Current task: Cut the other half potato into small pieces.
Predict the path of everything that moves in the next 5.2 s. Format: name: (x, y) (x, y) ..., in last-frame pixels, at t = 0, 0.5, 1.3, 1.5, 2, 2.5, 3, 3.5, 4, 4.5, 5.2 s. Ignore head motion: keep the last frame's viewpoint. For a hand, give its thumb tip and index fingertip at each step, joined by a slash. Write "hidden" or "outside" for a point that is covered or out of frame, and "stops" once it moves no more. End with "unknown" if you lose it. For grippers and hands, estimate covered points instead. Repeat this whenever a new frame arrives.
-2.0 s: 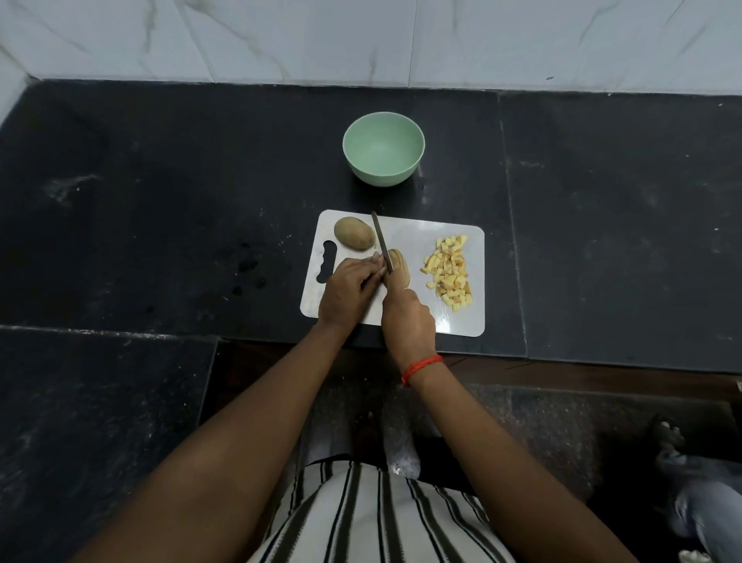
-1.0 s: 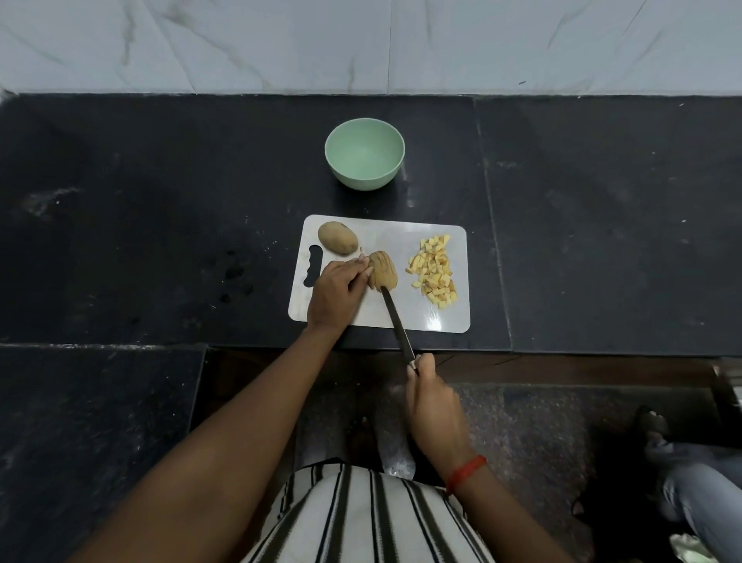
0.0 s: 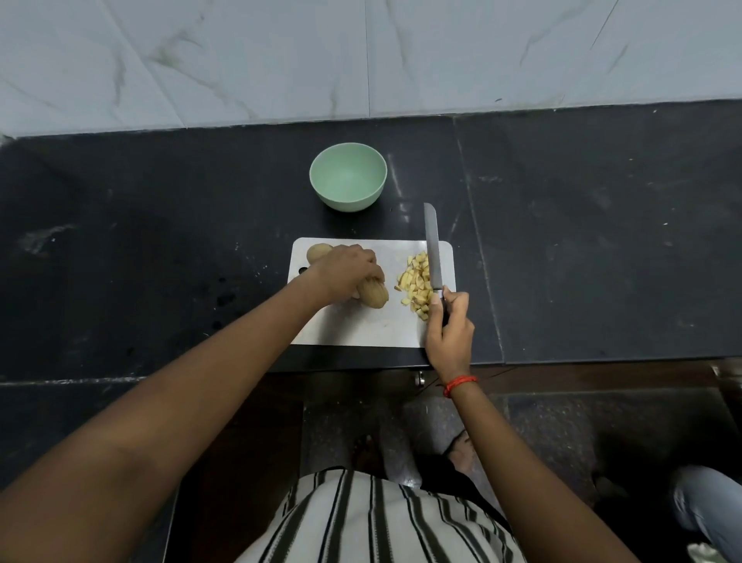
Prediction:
kitchen knife with black handle: (435, 265) (433, 264) (432, 264) (433, 263) (376, 289) (367, 297) (380, 313) (359, 285) (379, 326) (384, 312) (358, 286)
sliced potato half: (370, 289) (373, 252) stops
rounded brown potato: (321, 254) (321, 254) (350, 285) (353, 301) stops
left hand: (355, 283)/(381, 275) (366, 260)/(373, 233) (367, 305)/(350, 273) (373, 319)/(359, 290) (359, 306)/(349, 289) (360, 303)/(349, 289) (360, 304)/(346, 290) (357, 304)/(345, 289) (357, 304)/(342, 289) stops
right hand: (436, 299)/(438, 304) (436, 298)/(438, 302) (434, 298)/(436, 302) (435, 297)/(437, 302) (387, 315)/(391, 316) (382, 324)/(387, 332) (394, 335)/(399, 339) (373, 309)/(372, 300) (395, 360)/(393, 350) (399, 343)/(404, 352) (371, 319)/(372, 321)

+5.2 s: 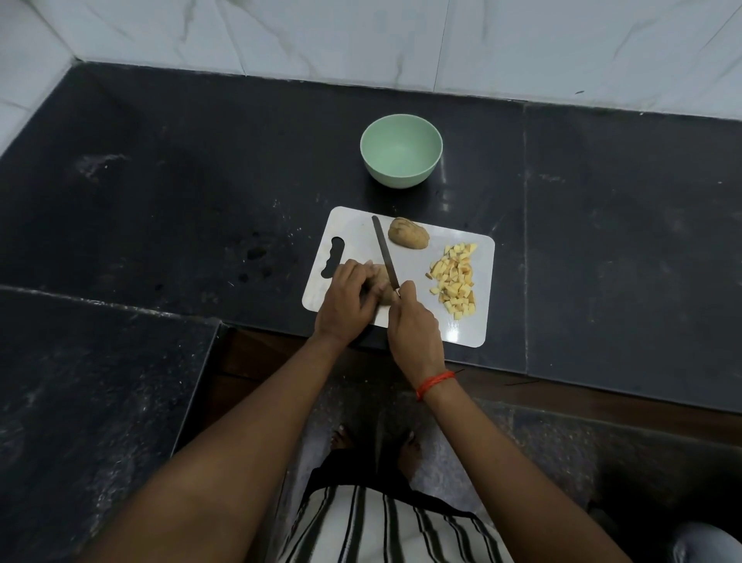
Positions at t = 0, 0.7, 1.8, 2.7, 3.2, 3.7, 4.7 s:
kitchen knife with black handle: (390, 266) (391, 279) (403, 276) (385, 274) (376, 257) (398, 318) (399, 328)
left hand: (380, 280)/(373, 270) (382, 279)/(374, 274) (383, 284)/(372, 272) (379, 279)/(372, 275) (377, 278)/(371, 280) (377, 280)/(367, 281) (395, 293)/(371, 276)
right hand: (396, 302)/(397, 304) (407, 315)/(404, 298) (409, 306)/(415, 311) (398, 315)/(399, 294) (388, 289)/(388, 280) (412, 362)/(414, 357) (409, 358)/(414, 363)

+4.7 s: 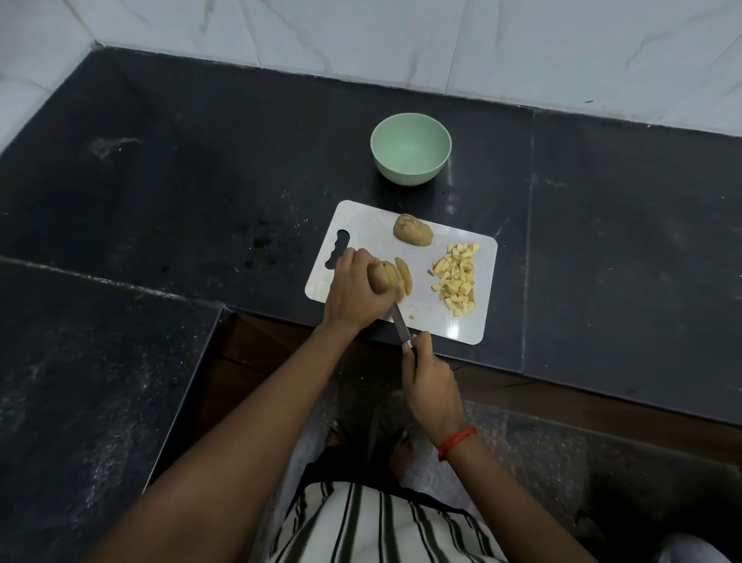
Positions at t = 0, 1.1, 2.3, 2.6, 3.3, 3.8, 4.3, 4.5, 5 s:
kitchen knife with black handle: (399, 322) (401, 280) (381, 265) (386, 279) (374, 258) (386, 304) (411, 343) (431, 309) (435, 267)
left hand: (397, 286)/(374, 269) (378, 279)/(370, 259) (374, 282)/(375, 268) (374, 282)/(375, 270) (372, 281)/(372, 272) (373, 281)/(372, 277) (376, 281)/(369, 264) (385, 293)/(367, 255) (380, 304)/(380, 239)
right hand: (407, 351)/(412, 356) (407, 311)/(411, 316) (389, 299)/(390, 282) (396, 318)/(396, 302) (390, 300)/(384, 282) (402, 346)/(398, 330) (418, 388)/(423, 396) (434, 347)/(440, 356) (435, 299)/(439, 303)

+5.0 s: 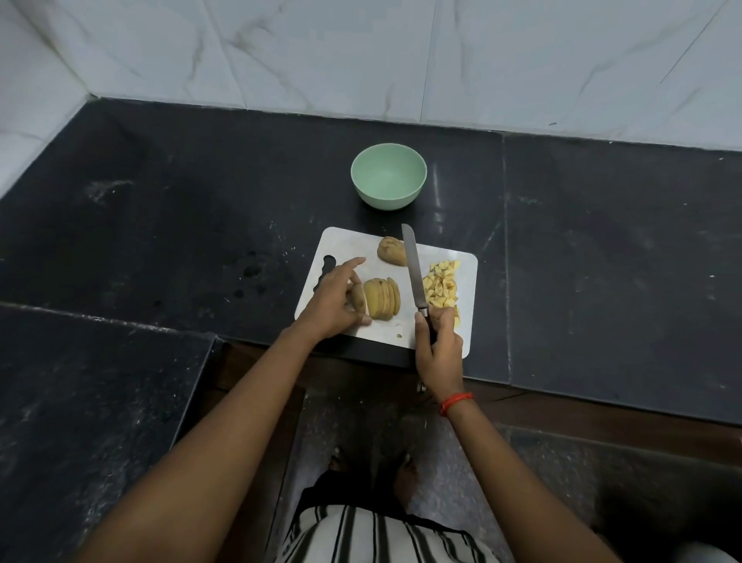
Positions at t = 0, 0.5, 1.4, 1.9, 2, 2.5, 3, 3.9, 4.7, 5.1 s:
rounded brown potato: (376, 298) (385, 298) (366, 276) (355, 243) (361, 242) (351, 246) stops
small potato end piece: hidden hidden hidden hidden hidden hidden (366, 291) (381, 301) (381, 296) (382, 306)
left hand: (369, 325)/(365, 262) (372, 316)/(392, 268) (376, 290)/(365, 260) (367, 257)/(351, 227) (376, 254)/(370, 218) (384, 259)/(395, 242) (389, 284)/(382, 260) (382, 296)/(380, 273) (379, 297)/(381, 285) (383, 306)/(382, 297)

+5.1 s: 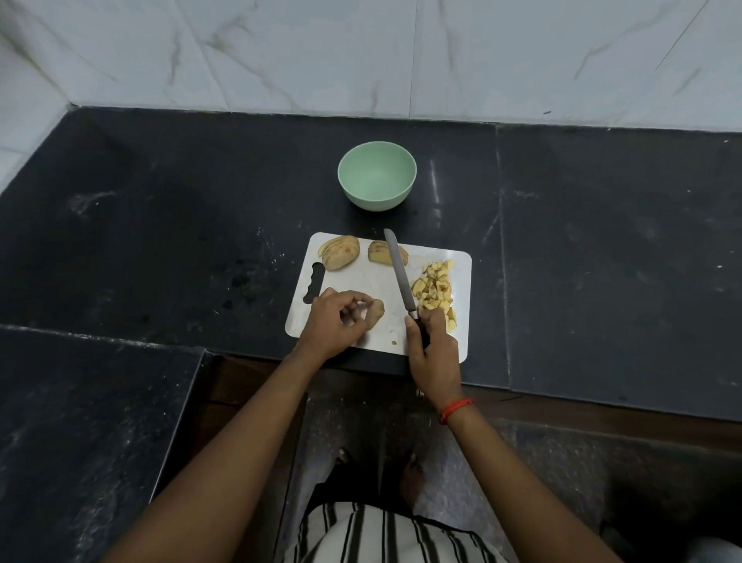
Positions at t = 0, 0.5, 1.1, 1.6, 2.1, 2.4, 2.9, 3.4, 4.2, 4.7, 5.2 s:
kitchen knife with black handle: (405, 289) (395, 306) (382, 309) (388, 316) (378, 294) (375, 290) (400, 339) (407, 295) (411, 283) (390, 311) (389, 309)
small potato end piece: (374, 312) (380, 313) (376, 306) (378, 307) (378, 307) (378, 304) (378, 303) (378, 305) (366, 296) (367, 297) (370, 300)
left hand: (375, 313)/(374, 303) (372, 318)/(377, 299) (374, 306)/(370, 310) (372, 310)/(368, 314) (373, 308)/(372, 313) (373, 309)/(371, 312) (372, 309)/(370, 312) (361, 300)/(371, 275) (370, 298)/(359, 292) (373, 298)/(365, 293) (372, 302)/(368, 295)
right hand: (410, 321)/(417, 321) (402, 335)/(407, 338) (392, 339)/(394, 340) (399, 344)/(402, 350) (392, 330)/(390, 314) (389, 326)/(387, 307) (428, 398)/(423, 375) (417, 325)/(420, 330) (417, 314)/(421, 319) (401, 342)/(407, 350) (400, 340)/(404, 341)

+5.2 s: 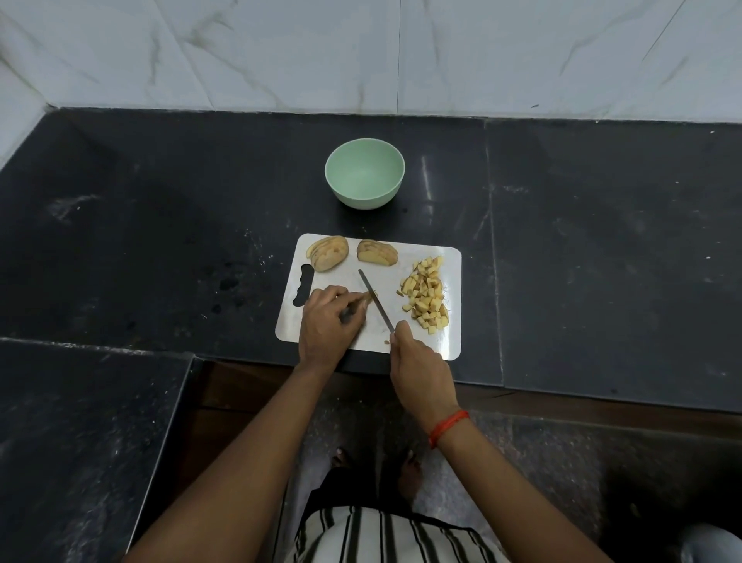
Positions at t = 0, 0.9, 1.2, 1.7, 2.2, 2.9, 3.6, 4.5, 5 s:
kitchen knife with black handle: (380, 309) (390, 331) (379, 307) (370, 300) (372, 308) (373, 300) (364, 301) (384, 331) (365, 310)
left hand: (362, 303)/(358, 295) (363, 302)/(358, 297) (365, 301)/(359, 297) (362, 300)/(357, 306) (360, 299)/(355, 303) (357, 304)/(352, 303) (357, 303)/(349, 308) (358, 303)/(350, 309) (356, 304)/(352, 313)
right hand: (392, 340)/(396, 341) (409, 378)/(411, 373) (388, 337)/(391, 334) (385, 335)/(384, 318) (395, 361)/(392, 341) (381, 329)/(387, 333) (376, 334)/(378, 324) (395, 367)/(403, 374) (375, 342)/(382, 339)

